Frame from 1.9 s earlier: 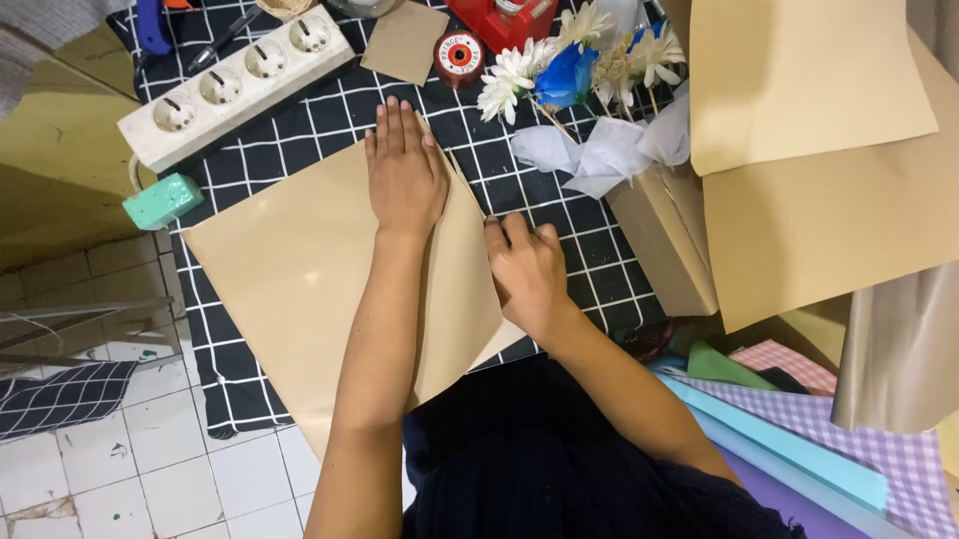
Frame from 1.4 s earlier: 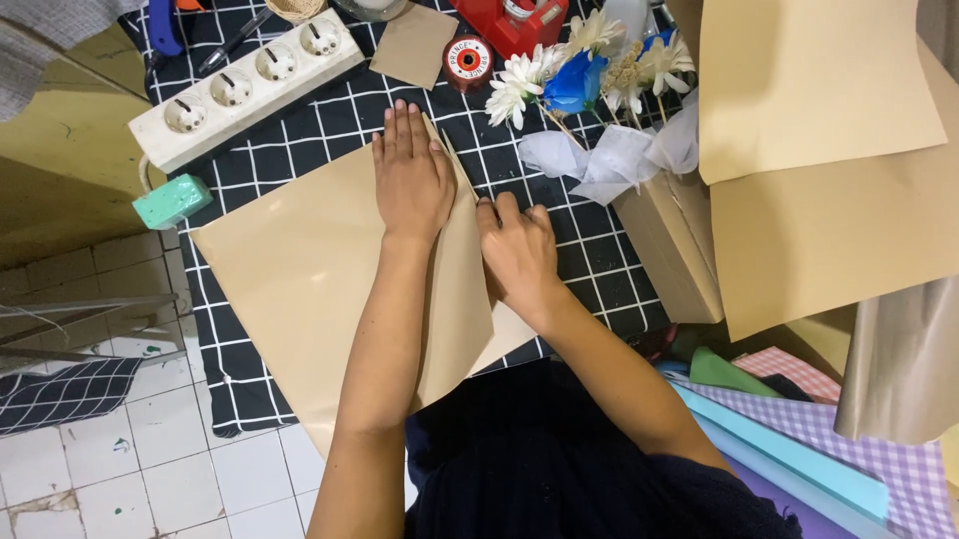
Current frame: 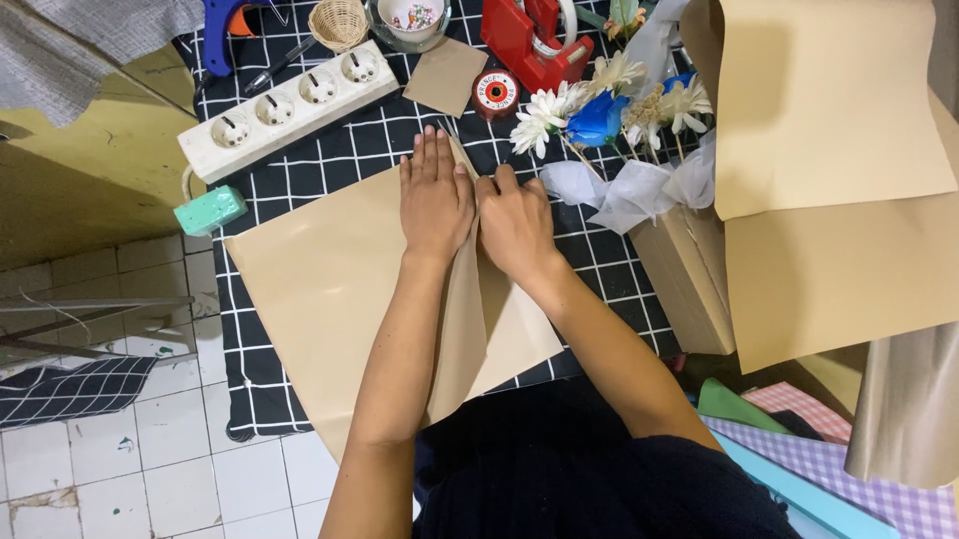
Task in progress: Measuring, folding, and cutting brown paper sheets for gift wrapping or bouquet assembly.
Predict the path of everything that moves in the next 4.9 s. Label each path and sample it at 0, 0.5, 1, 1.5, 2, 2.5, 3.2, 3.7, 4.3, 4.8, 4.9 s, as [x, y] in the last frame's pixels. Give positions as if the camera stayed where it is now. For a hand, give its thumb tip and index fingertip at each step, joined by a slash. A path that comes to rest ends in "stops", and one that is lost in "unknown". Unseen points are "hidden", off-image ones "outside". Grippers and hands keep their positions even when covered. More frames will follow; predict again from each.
pink-handled scissors: [466, 159] [467, 160] [482, 166] [541, 212] [541, 231] stops
brown paper sheet: [352, 292] [355, 293] [373, 293] [426, 294] [414, 302] [392, 312] [396, 318] [443, 316] [441, 205] [463, 266] [460, 263]
left hand: [459, 167]/[443, 134] [459, 166]/[443, 135] [459, 166]/[444, 136] [417, 148]/[420, 124] [309, 132]/[335, 104] [123, 125]/[153, 85] [313, 418]/[293, 369] [321, 336]/[322, 335] [230, 158]/[237, 142] [347, 229]/[341, 199] [378, 274]/[376, 252]
right hand: [492, 200]/[484, 192] [492, 204]/[485, 190] [499, 206]/[501, 183] [558, 246]/[560, 233] [514, 393]/[497, 369] [512, 374]/[496, 371] [517, 355]/[507, 354] [598, 286]/[606, 272] [564, 241]/[578, 182] [563, 308]/[552, 274] [562, 320]/[521, 295]

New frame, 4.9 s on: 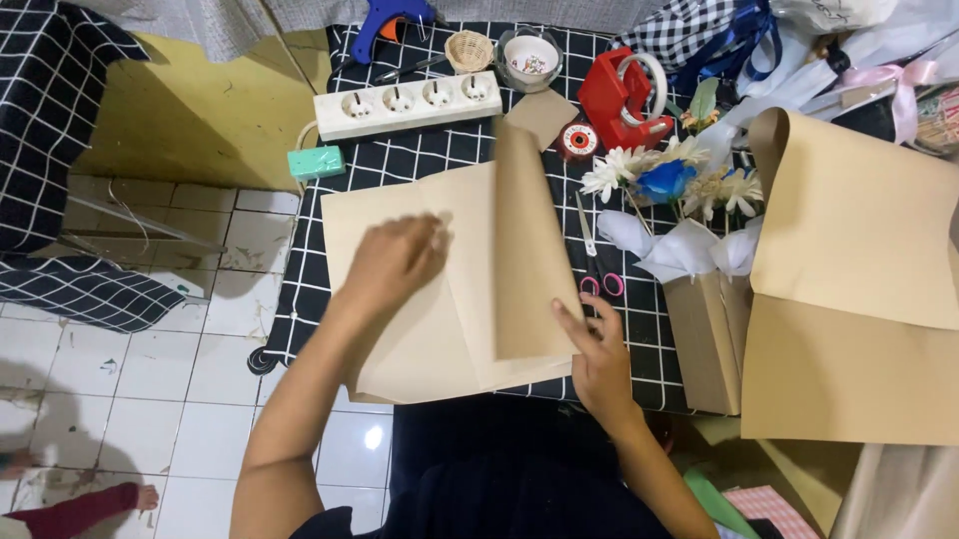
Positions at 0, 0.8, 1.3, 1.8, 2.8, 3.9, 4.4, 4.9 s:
brown paper sheet: [512, 262] [495, 267] [493, 267] [491, 269] [488, 285] [502, 285] [501, 294] [513, 291]
left hand: [440, 249]/[442, 232] [443, 266]/[448, 254] [443, 266]/[448, 253] [444, 267]/[447, 255] [534, 186]/[519, 167] [527, 170]/[508, 144] stops
right hand: [586, 340]/[558, 305] [575, 375]/[543, 326] [531, 323]/[529, 287] [526, 323]/[525, 286] [518, 327]/[521, 284] [518, 329]/[528, 282] [525, 286]/[532, 251] [554, 343]/[566, 306]

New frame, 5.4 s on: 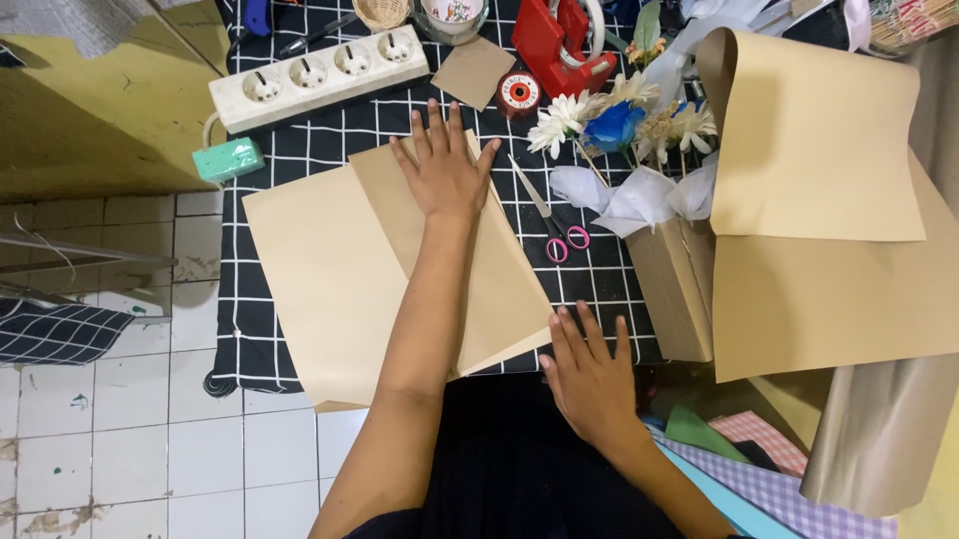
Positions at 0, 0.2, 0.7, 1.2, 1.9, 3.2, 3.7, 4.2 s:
pink-handled scissors: [550, 217] [550, 217] [559, 235] [598, 401] [575, 351] [569, 346] stops
left hand: [495, 139]/[451, 104] [485, 135]/[452, 104] [473, 135]/[447, 102] stops
right hand: [542, 358]/[551, 317] [577, 300]/[569, 281] [573, 269]/[576, 222] [593, 437]/[606, 397] [575, 379]/[586, 349] [570, 373]/[578, 342] [563, 370]/[573, 336] [569, 367]/[573, 335]

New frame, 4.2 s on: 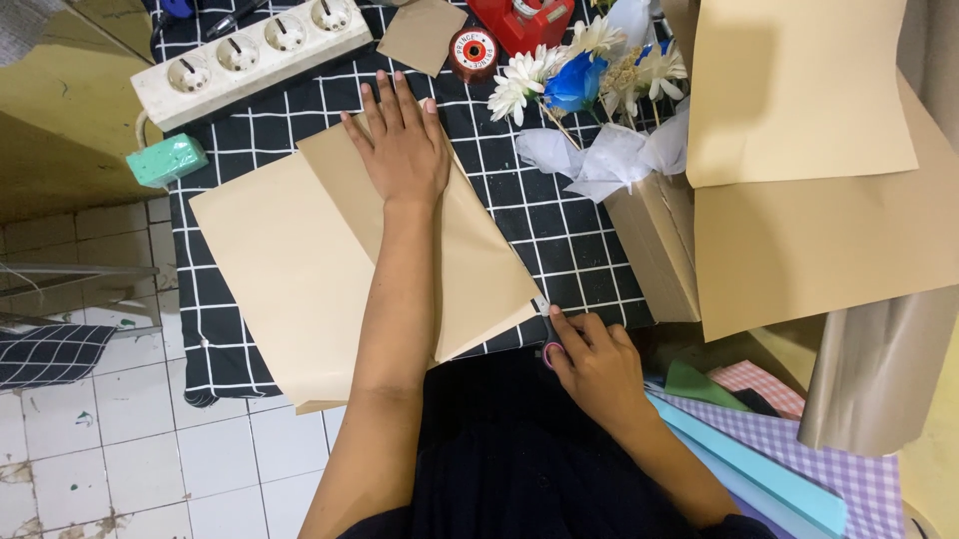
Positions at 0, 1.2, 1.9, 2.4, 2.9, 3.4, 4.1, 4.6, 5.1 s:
pink-handled scissors: [545, 319] [540, 319] [537, 320] [537, 318] [531, 312] [530, 310] [521, 304] [519, 300] [521, 293]
right hand: [552, 341]/[553, 308] [540, 334]/[546, 301] [539, 331]/[543, 302] [540, 324]/[543, 297] [535, 317]/[538, 290] [535, 313]/[538, 289] [529, 304]/[531, 276] [528, 301]/[528, 272] [529, 298]/[525, 267]

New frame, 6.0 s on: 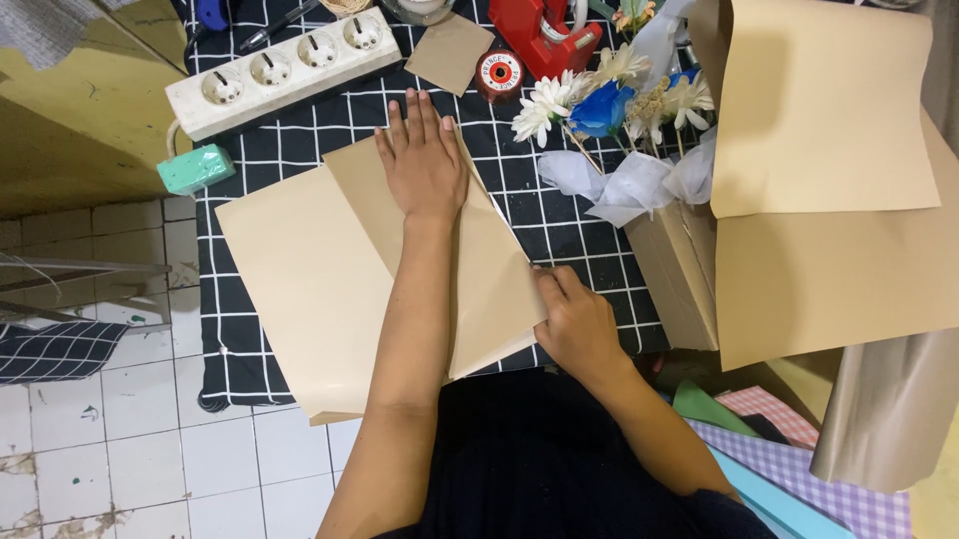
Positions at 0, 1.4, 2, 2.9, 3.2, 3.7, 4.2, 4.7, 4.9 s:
pink-handled scissors: [523, 255] [498, 211] [482, 184] [464, 147] [454, 131] [475, 133] [507, 151] stops
brown paper sheet: [474, 266] [469, 260] [467, 259] [465, 258] [459, 258] [473, 258] [455, 246] stops
left hand: [447, 122]/[421, 93] [446, 124]/[417, 93] [447, 121]/[421, 97] [447, 122]/[421, 98] [447, 121]/[421, 97] [450, 121]/[424, 98] [354, 103]/[384, 86] [304, 120]/[343, 97] [302, 120]/[338, 96]
right hand: [554, 314]/[538, 269] [508, 259]/[505, 218] [496, 211]/[487, 195] [486, 182]/[479, 174] [482, 178]/[474, 164] [487, 159]/[488, 140] [502, 290]/[506, 236] [503, 349]/[519, 288] [517, 315]/[510, 297]

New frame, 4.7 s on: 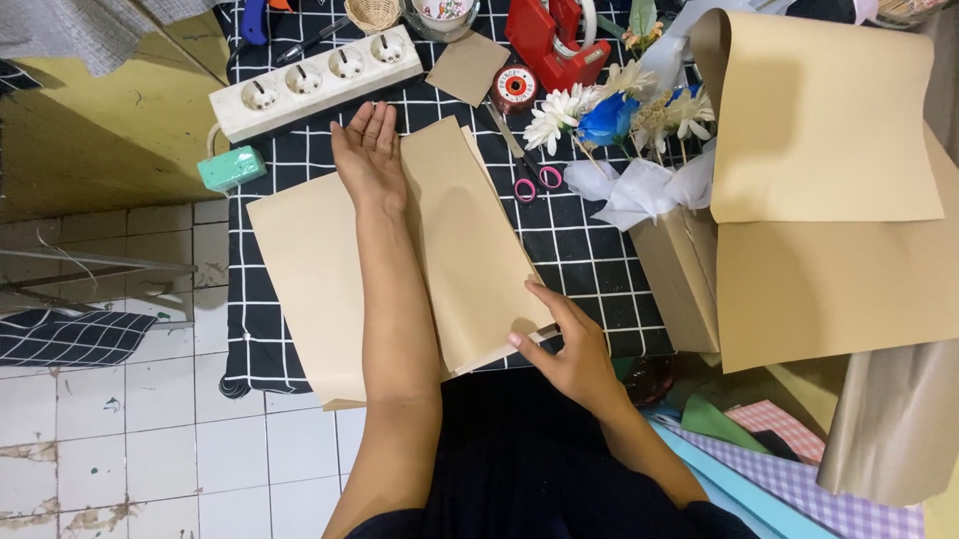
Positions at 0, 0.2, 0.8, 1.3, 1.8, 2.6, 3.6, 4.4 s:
brown paper sheet: [468, 250] [466, 246] [453, 245] [453, 241] [454, 236] [515, 208] [457, 220] [457, 220]
brown paper sheet: [315, 277] [315, 277] [315, 277] [315, 277] [315, 277] [315, 277] [233, 387] [441, 207]
left hand: [332, 124]/[368, 104] [330, 123]/[364, 103] [263, 124]/[266, 101] [355, 186]/[334, 146] [392, 175]/[340, 113] [283, 364]/[244, 372] [192, 446]/[87, 443] [305, 304]/[194, 292]
right hand: [509, 342]/[527, 284] [524, 311]/[518, 293] [533, 303]/[532, 284] [523, 308]/[525, 288] [521, 317]/[524, 285] [556, 226]/[545, 198] [471, 296]/[470, 259] [587, 258]/[597, 183]

